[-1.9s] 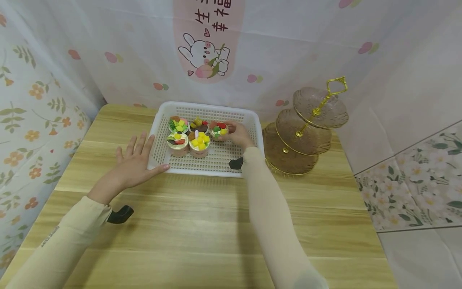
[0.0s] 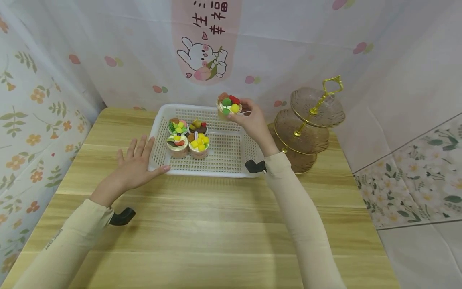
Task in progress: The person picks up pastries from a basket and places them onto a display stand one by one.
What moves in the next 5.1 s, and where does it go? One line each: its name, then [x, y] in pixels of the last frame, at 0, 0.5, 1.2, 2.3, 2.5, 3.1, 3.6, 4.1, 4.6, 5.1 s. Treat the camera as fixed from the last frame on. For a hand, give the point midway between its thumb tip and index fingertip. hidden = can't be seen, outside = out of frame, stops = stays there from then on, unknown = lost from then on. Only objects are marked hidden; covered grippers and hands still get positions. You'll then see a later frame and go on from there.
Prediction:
cream cupcake with red, green and yellow fruit: [230, 107] [246, 110] [314, 104] [327, 109] [325, 111] stops
right hand: [234, 108] [251, 111] [320, 106] [334, 112] [332, 112] [332, 114] [330, 112] [330, 113] [337, 110] [330, 95]

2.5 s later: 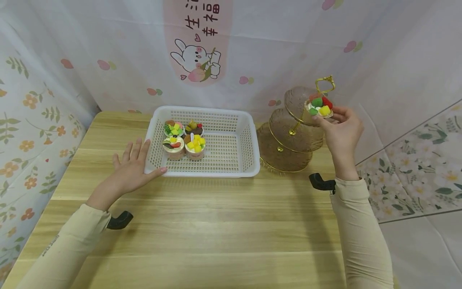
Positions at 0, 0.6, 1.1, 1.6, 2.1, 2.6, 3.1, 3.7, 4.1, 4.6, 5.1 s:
right hand: [325, 110] [325, 112] [323, 110] [323, 110] [330, 108] [322, 93] [262, 88] [222, 98] [212, 108] [206, 122] [203, 126]

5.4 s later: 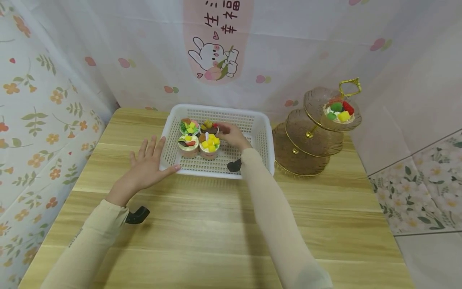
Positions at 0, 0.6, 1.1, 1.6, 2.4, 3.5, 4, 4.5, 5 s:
chocolate cupcake: [209, 128] [209, 128] [209, 128] [210, 127] [221, 115] [279, 130] [311, 140] [320, 141] [318, 140]
right hand: [217, 129] [214, 129] [215, 129] [215, 129] [225, 114] [284, 131] [315, 142] [323, 144] [322, 143]

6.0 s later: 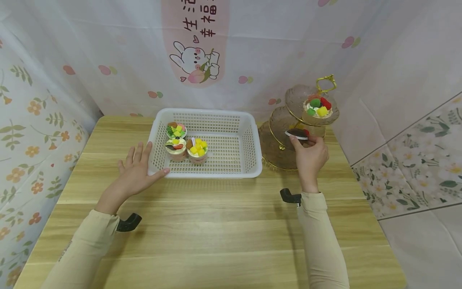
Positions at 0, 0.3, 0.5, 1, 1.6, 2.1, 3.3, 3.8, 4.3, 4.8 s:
right hand: [303, 136] [302, 137] [302, 137] [303, 140] [302, 143] [295, 140] [189, 121] [186, 126] [182, 131] [181, 132]

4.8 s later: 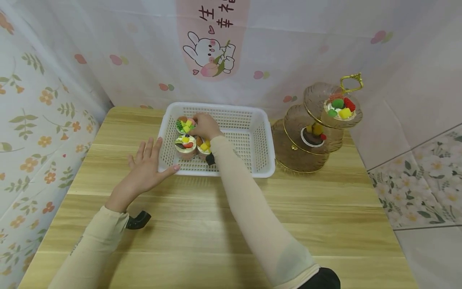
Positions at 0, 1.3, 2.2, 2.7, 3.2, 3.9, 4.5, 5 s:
cupcake with green leaves and yellow and pink toppings: [186, 126] [211, 103] [304, 141] [343, 147] [342, 140] [341, 137] stops
right hand: [191, 127] [215, 103] [312, 143] [350, 149] [348, 141] [346, 136] [342, 136] [342, 136]

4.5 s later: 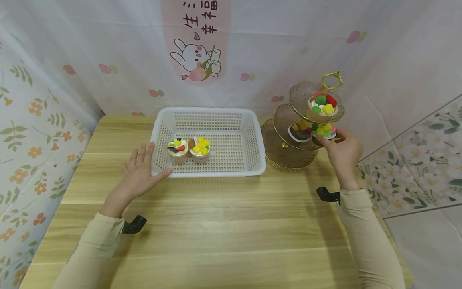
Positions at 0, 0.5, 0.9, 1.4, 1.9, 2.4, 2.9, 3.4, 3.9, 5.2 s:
cupcake with yellow mango cubes: [199, 148] [199, 148] [199, 148] [199, 148] [199, 148] [199, 148] [199, 148] [199, 148] [199, 148] [201, 138]
right hand: [327, 131] [327, 132] [325, 131] [325, 132] [324, 133] [328, 135] [331, 136] [259, 135] [205, 136] [205, 138]

